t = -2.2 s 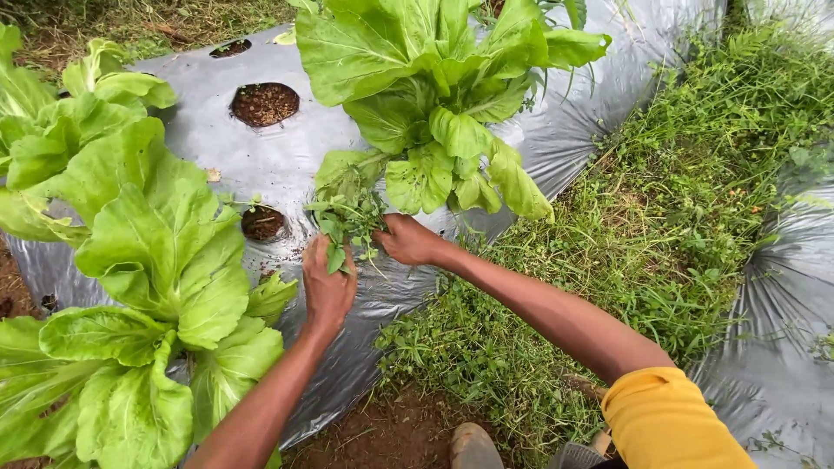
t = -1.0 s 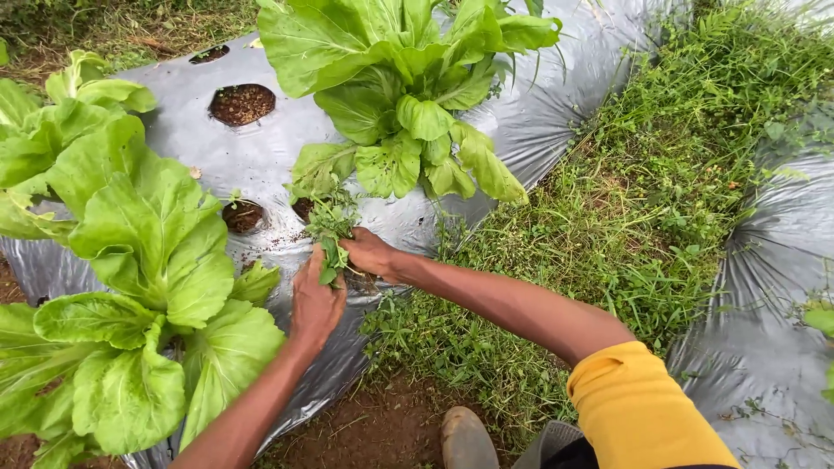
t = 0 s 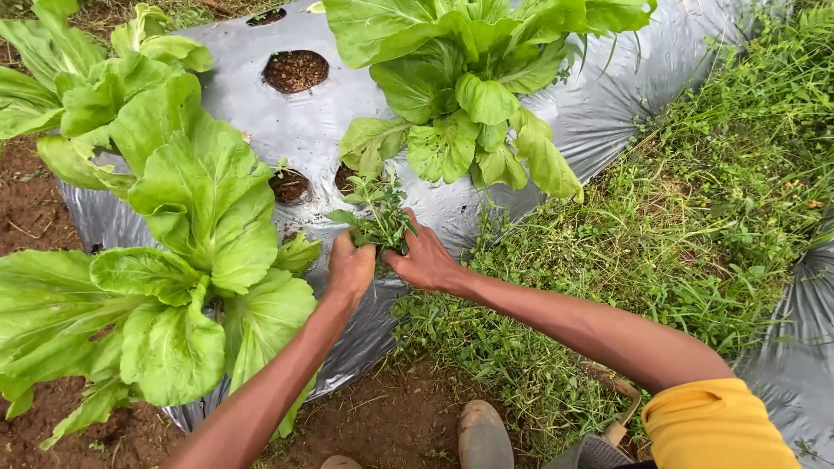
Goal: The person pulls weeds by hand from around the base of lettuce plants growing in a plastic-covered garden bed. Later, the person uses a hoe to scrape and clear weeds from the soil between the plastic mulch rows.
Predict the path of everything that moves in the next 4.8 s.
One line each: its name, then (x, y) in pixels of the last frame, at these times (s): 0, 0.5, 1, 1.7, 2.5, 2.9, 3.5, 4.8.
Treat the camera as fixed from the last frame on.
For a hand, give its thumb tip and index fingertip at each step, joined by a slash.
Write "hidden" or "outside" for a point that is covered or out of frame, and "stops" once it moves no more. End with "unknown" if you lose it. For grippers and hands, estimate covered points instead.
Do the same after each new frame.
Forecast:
bunch of green weeds: (378, 219) (384, 228) (394, 287) (388, 308) (379, 177) (378, 189) (385, 170) (587, 237)
left hand: (367, 253)/(361, 235) (394, 258)/(393, 258) (377, 223)/(361, 206) (383, 191)/(385, 193) (361, 201)/(363, 200) (335, 200)/(335, 191) (375, 198)/(368, 190) (578, 265)/(565, 266)
right hand: (392, 258)/(402, 245) (408, 266)/(423, 266) (421, 292)/(430, 285) (419, 319)/(432, 311) (389, 210)/(394, 199) (397, 209)/(404, 198) (397, 202)/(406, 192) (547, 281)/(546, 273)

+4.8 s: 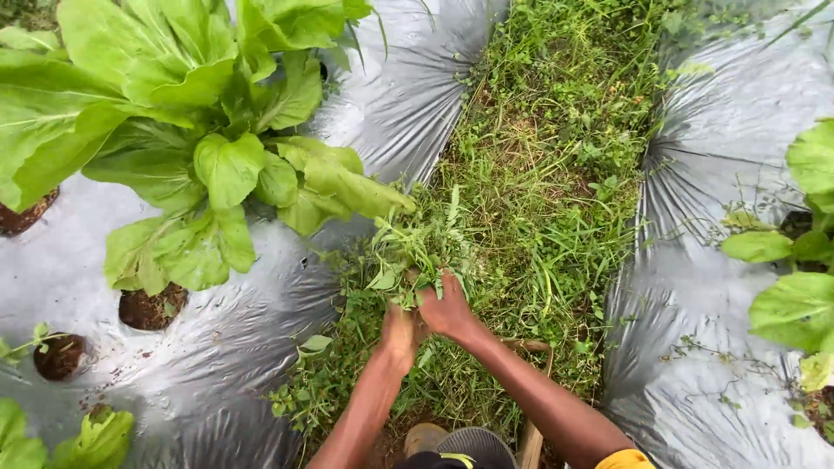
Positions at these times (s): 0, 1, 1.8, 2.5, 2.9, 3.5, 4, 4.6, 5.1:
bunch of green weeds: (414, 258) (503, 396) outside outside outside hidden hidden hidden hidden
wooden-handled hand hoe: (533, 436) (533, 436) (533, 436) (533, 436) (533, 436) (533, 436) (535, 436) outside outside
left hand: (420, 288)/(418, 283) (529, 378)/(512, 364) outside outside outside outside (461, 453)/(473, 443) (552, 441)/(567, 412) (527, 411)/(529, 407)
right hand: (416, 295)/(418, 281) (495, 401)/(510, 367) outside outside outside outside (515, 454)/(551, 455) outside outside

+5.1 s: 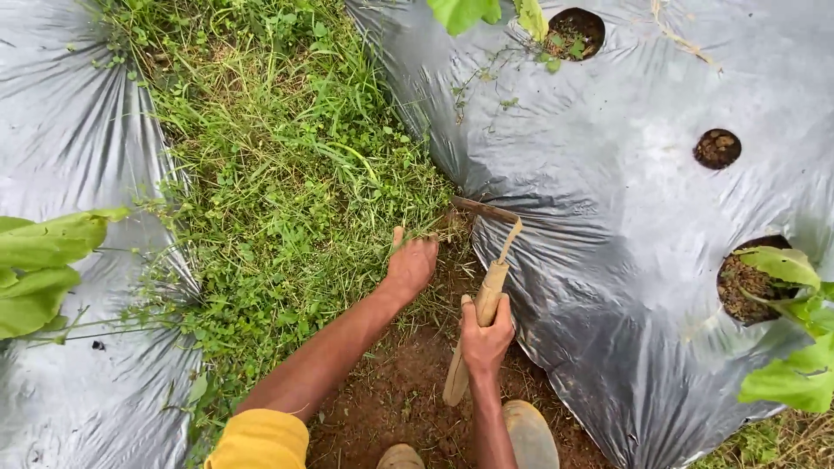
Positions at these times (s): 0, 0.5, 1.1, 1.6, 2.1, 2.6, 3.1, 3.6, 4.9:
wooden-handled hand hoe: (487, 297) (456, 349) (451, 375) (428, 355) (445, 334) (466, 299) (459, 303) (461, 305) (465, 277)
left hand: (427, 256)/(430, 252) (385, 264)/(403, 250) (361, 326)/(383, 309) (345, 315)/(357, 303) (381, 305)/(388, 308) (400, 278)/(397, 290) (433, 263)/(437, 253) (441, 244)/(428, 232) (425, 259)/(428, 249)
right hand: (468, 299)/(475, 304) (446, 335)/(444, 336) (444, 361)/(444, 362) (416, 338)/(419, 338) (432, 326)/(434, 327) (455, 294)/(462, 294) (447, 299)/(449, 300) (446, 304)/(455, 301) (440, 271)/(441, 284)

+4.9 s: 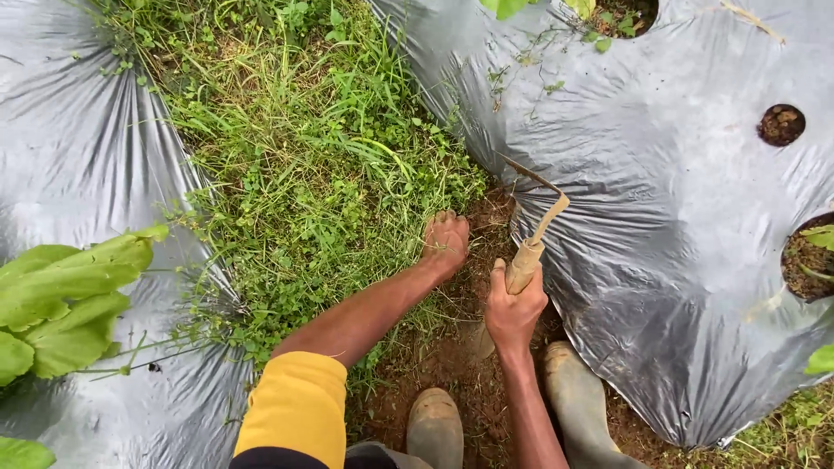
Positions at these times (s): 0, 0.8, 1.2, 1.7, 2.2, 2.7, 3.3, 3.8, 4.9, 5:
wooden-handled hand hoe: (520, 272) (523, 272) (507, 294) (520, 295) (524, 302) (505, 318) (490, 334) (487, 326) (470, 307) (435, 332)
left hand: (458, 250)/(460, 240) (461, 256)/(462, 254) (465, 254)/(463, 252) (473, 251)/(461, 238) (458, 260)/(460, 234) (446, 244)/(464, 237) (435, 244)/(447, 238) (414, 258)/(422, 250) (423, 264)/(426, 256) (416, 256)/(417, 270)
right hand: (496, 268)/(501, 282) (503, 271)/(508, 276) (489, 291)/(497, 290) (503, 290)/(506, 293) (508, 304)/(515, 304) (497, 310)/(499, 312) (479, 318)/(479, 322) (473, 307)/(476, 309) (453, 294)/(454, 295) (429, 310)/(429, 312)

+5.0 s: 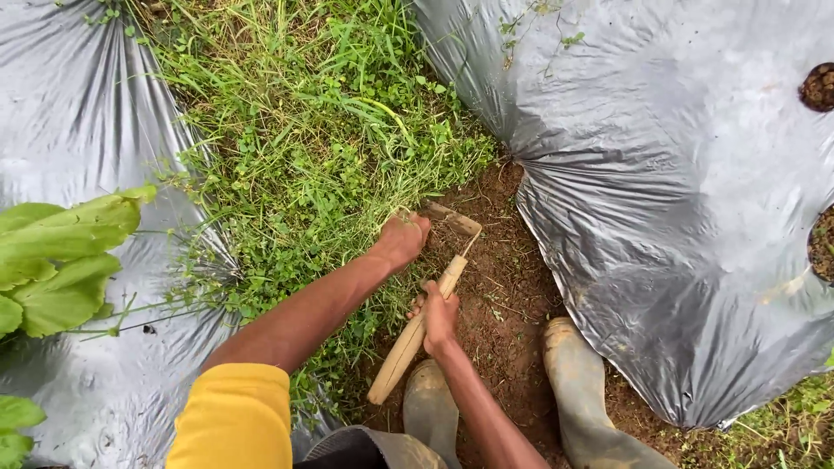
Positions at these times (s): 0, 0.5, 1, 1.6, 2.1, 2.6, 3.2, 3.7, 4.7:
wooden-handled hand hoe: (434, 304) (424, 310) (486, 249) (478, 223) (474, 225) (486, 221) (494, 220) stops
left hand: (418, 225)/(419, 240) (370, 233)/(376, 237) (391, 247)/(388, 243) (446, 176)/(444, 187) (471, 164)/(465, 174) (492, 157)/(480, 137) (466, 148)/(467, 139) (449, 156)/(466, 142) (452, 160)/(466, 150)
right hand: (429, 281)/(429, 283) (418, 288)/(421, 289) (471, 236)/(473, 238) (469, 220)/(474, 220) (472, 217)/(481, 217) (475, 213)/(484, 210) (478, 216)/(493, 210) (479, 217)/(489, 214) (481, 220)/(491, 218)

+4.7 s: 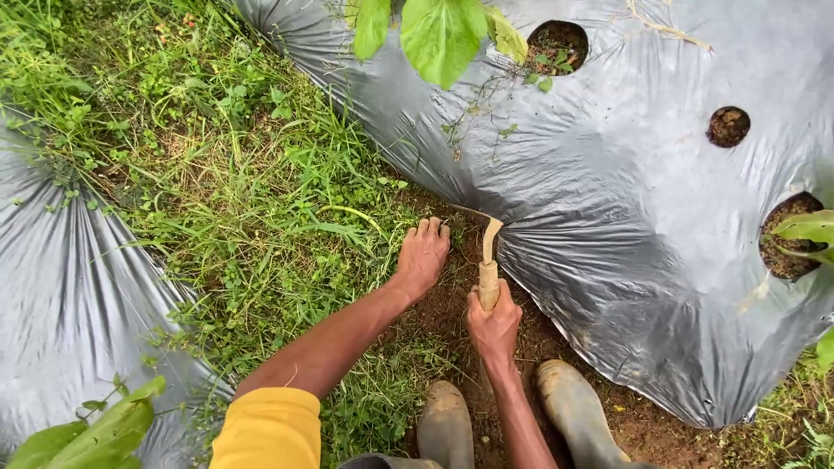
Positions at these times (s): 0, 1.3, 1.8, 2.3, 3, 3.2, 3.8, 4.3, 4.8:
wooden-handled hand hoe: (489, 294) (485, 303) (478, 307) (489, 300) (487, 295) (473, 301) (480, 296) (478, 299) (493, 292)
left hand: (432, 251)/(442, 237) (459, 250)/(440, 236) (436, 249)/(431, 248) (422, 255)/(426, 247) (432, 249)/(431, 251) (433, 247)/(435, 249) (424, 247)/(435, 230) (416, 250)/(427, 233) (417, 251)/(436, 235)

